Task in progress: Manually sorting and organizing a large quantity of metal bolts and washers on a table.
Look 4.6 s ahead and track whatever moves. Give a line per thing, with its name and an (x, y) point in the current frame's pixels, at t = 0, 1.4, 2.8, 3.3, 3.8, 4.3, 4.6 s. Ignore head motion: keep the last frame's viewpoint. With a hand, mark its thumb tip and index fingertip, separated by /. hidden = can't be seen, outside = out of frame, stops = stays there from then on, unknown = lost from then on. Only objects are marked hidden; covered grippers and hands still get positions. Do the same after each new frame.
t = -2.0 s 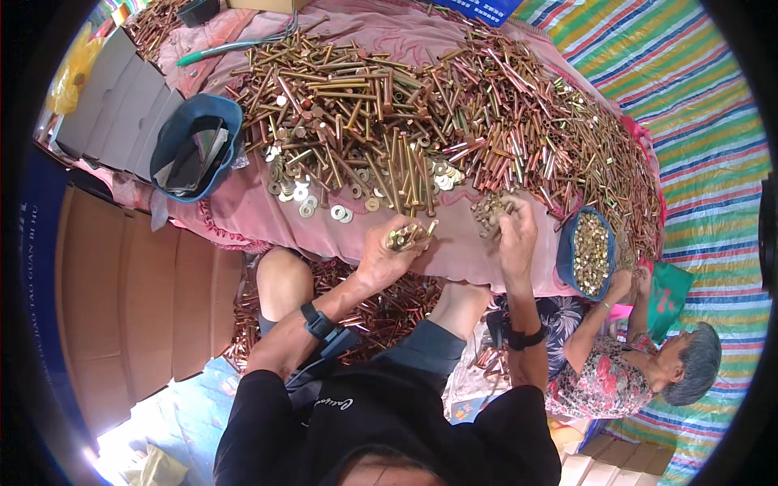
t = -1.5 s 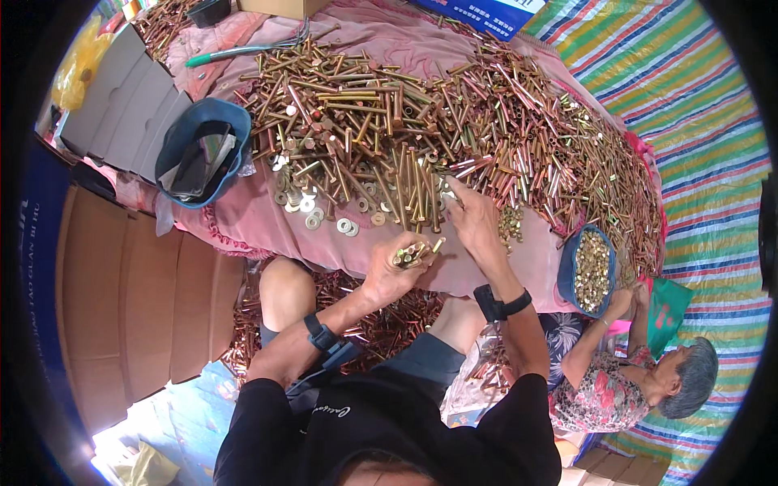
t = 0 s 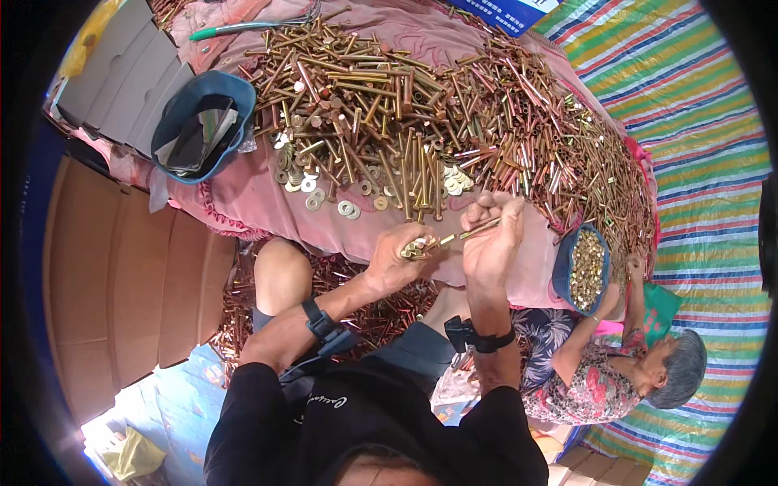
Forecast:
right hand: (521, 200)/(496, 196) (482, 214)/(481, 206) (457, 241)/(456, 225) (447, 245)/(457, 235) (439, 253)/(454, 238) (442, 255)/(453, 244) (439, 260)/(453, 248)

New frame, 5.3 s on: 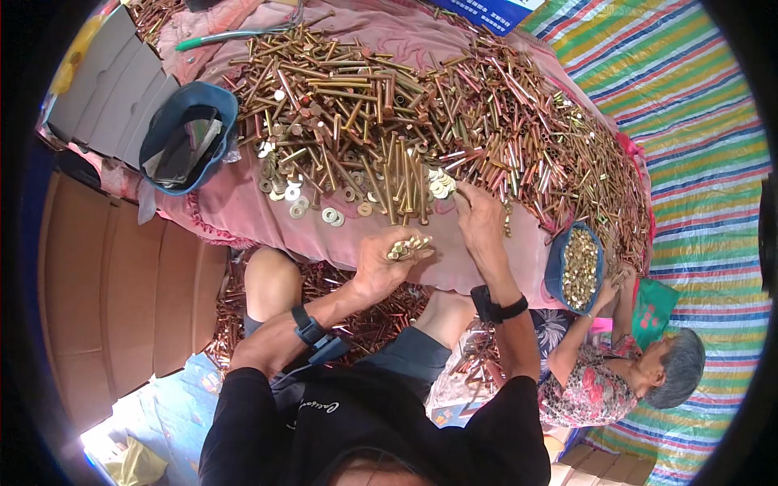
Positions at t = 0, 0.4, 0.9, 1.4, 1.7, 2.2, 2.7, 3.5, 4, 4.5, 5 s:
bunch of brass bolts: (407, 249) (404, 247) (400, 248) (406, 249) (410, 246) (411, 247) (403, 248) (438, 279) (437, 297) (437, 297) (434, 272)
copper-colored metal sleeve: hidden hidden hidden hidden (481, 225) (459, 232) (456, 229) (466, 201) (458, 195) (456, 196) (463, 216)
left hand: (427, 253)/(423, 241) (423, 256)/(420, 245) (420, 261)/(421, 248) (418, 255)/(417, 244) (419, 257)/(418, 247) (427, 253)/(419, 245) (425, 251)/(415, 241) (429, 274)/(433, 264) (424, 289)/(434, 278) (427, 289)/(434, 279) (426, 274)/(429, 264)
right hand: (458, 195)/(461, 186) (461, 226)/(454, 228) (443, 238)/(442, 238) (484, 203)/(494, 203) (509, 222)/(509, 218) (479, 228)/(485, 225) (457, 232)/(472, 231) (487, 187)/(489, 198) (475, 176)/(481, 192) (464, 170)/(478, 182) (471, 196)/(485, 202)

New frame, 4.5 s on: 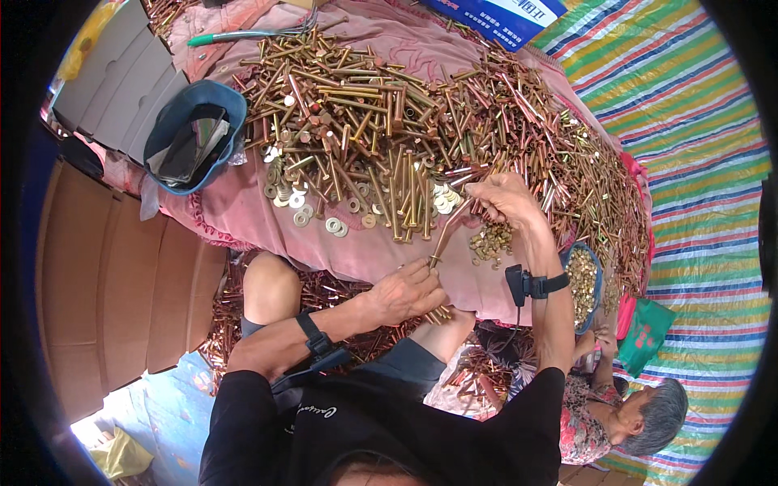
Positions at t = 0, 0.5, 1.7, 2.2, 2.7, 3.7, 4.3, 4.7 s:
bunch of brass bolts: (435, 312) (433, 287) (412, 255) (414, 251) (417, 251) (409, 251) (409, 255) (399, 240)
copper-colored metal sleeve: (459, 213) (466, 233) hidden hidden hidden hidden hidden hidden
small brass nut: hidden hidden (473, 242) (470, 242) (462, 248) (444, 254) (445, 257) hidden
long brass bolt: (439, 247) (443, 251) (435, 253) (439, 252) (442, 253) (430, 257) (431, 260) (429, 290)
left hand: (426, 304)/(433, 294) (426, 289)/(430, 279) (430, 263)/(432, 251) (436, 261)/(435, 250) (438, 260)/(433, 257) (433, 264)/(429, 257) (431, 267)/(427, 261) (430, 250)/(419, 241)
right hand: (469, 187)/(482, 200) (475, 215)/(489, 221) (483, 244)/(486, 237) (468, 246)/(470, 241) (463, 255)/(463, 243) (438, 259)/(450, 246) (441, 262)/(454, 264) (454, 260)/(455, 258)

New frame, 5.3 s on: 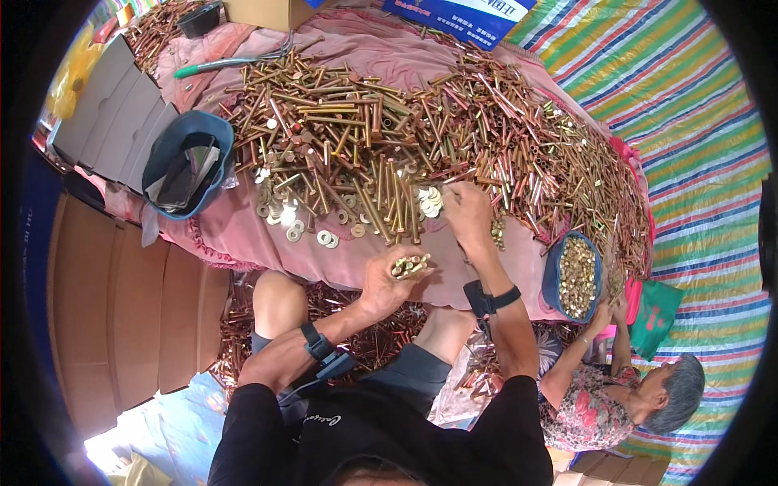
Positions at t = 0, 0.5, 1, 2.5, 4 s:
copper-colored metal sleeve: hidden hidden (454, 179) (457, 247) hidden
flat brass washer: (445, 194) (428, 257) hidden hidden hidden
right hand: (444, 192)/(448, 189) (439, 255)/(437, 265) (462, 175)/(477, 162) (470, 260)/(474, 232) (470, 245)/(471, 236)

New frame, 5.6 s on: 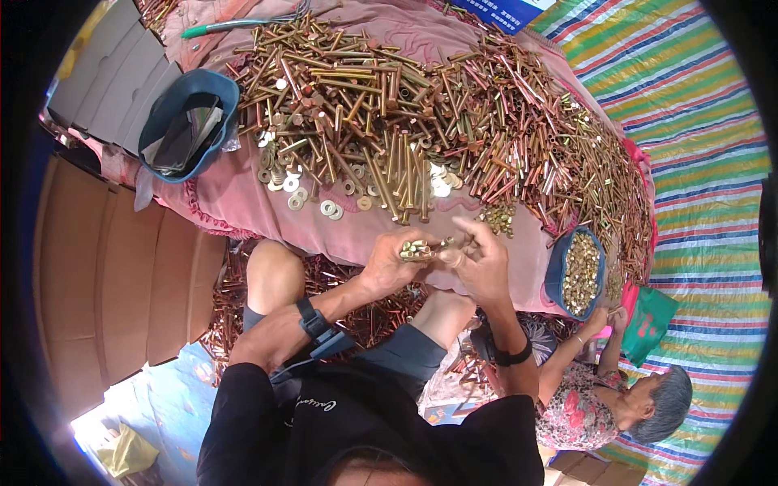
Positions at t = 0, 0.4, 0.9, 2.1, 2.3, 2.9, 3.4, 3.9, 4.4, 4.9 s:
bunch of brass bolts: (415, 250) (413, 248) (409, 249) (400, 242) (394, 236) (409, 240) (407, 244) (412, 244) stops
left hand: (431, 259)/(437, 244) (427, 256)/(432, 246) (425, 258)/(430, 249) (428, 248)/(428, 226) (425, 242)/(421, 221) (433, 251)/(424, 238) (429, 252)/(426, 242) (429, 253)/(426, 247) (429, 253)/(424, 249) (435, 249)/(430, 249)
right hand: (441, 250)/(449, 238) (441, 255)/(448, 245) (439, 258)/(449, 249) (435, 233)/(440, 208) (429, 249)/(438, 220) (447, 195)/(452, 186) (465, 201)/(460, 203) (466, 229)/(461, 234) (460, 229)/(453, 231) (477, 158)/(483, 145)

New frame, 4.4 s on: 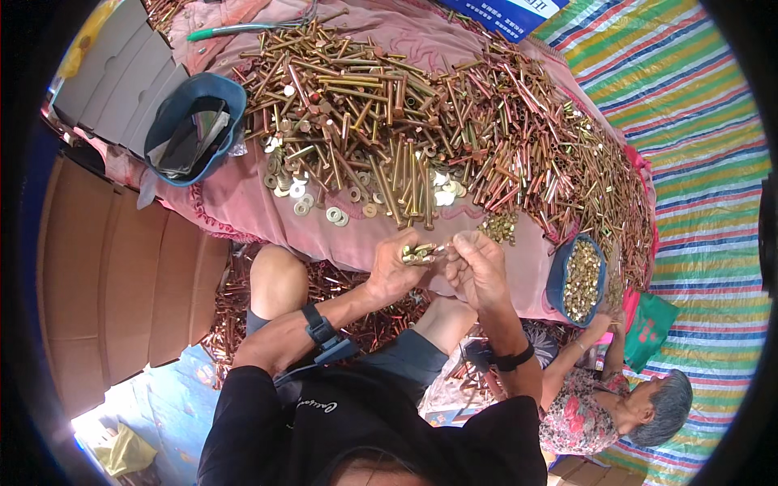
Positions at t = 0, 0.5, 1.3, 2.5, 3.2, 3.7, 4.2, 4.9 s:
left hand: (431, 261)/(426, 256) (437, 257)/(432, 257) (431, 262)/(430, 257) (430, 259)/(435, 243) (434, 254)/(436, 241) (436, 258)/(440, 246) (435, 257)/(440, 249) (431, 260)/(437, 253)
right hand: (462, 236)/(455, 239) (478, 166)/(484, 153) (458, 235)/(486, 203) (477, 233)/(484, 224) (457, 243)/(455, 229) (445, 248)/(448, 231) (448, 250)/(452, 237) (441, 255)/(451, 235)

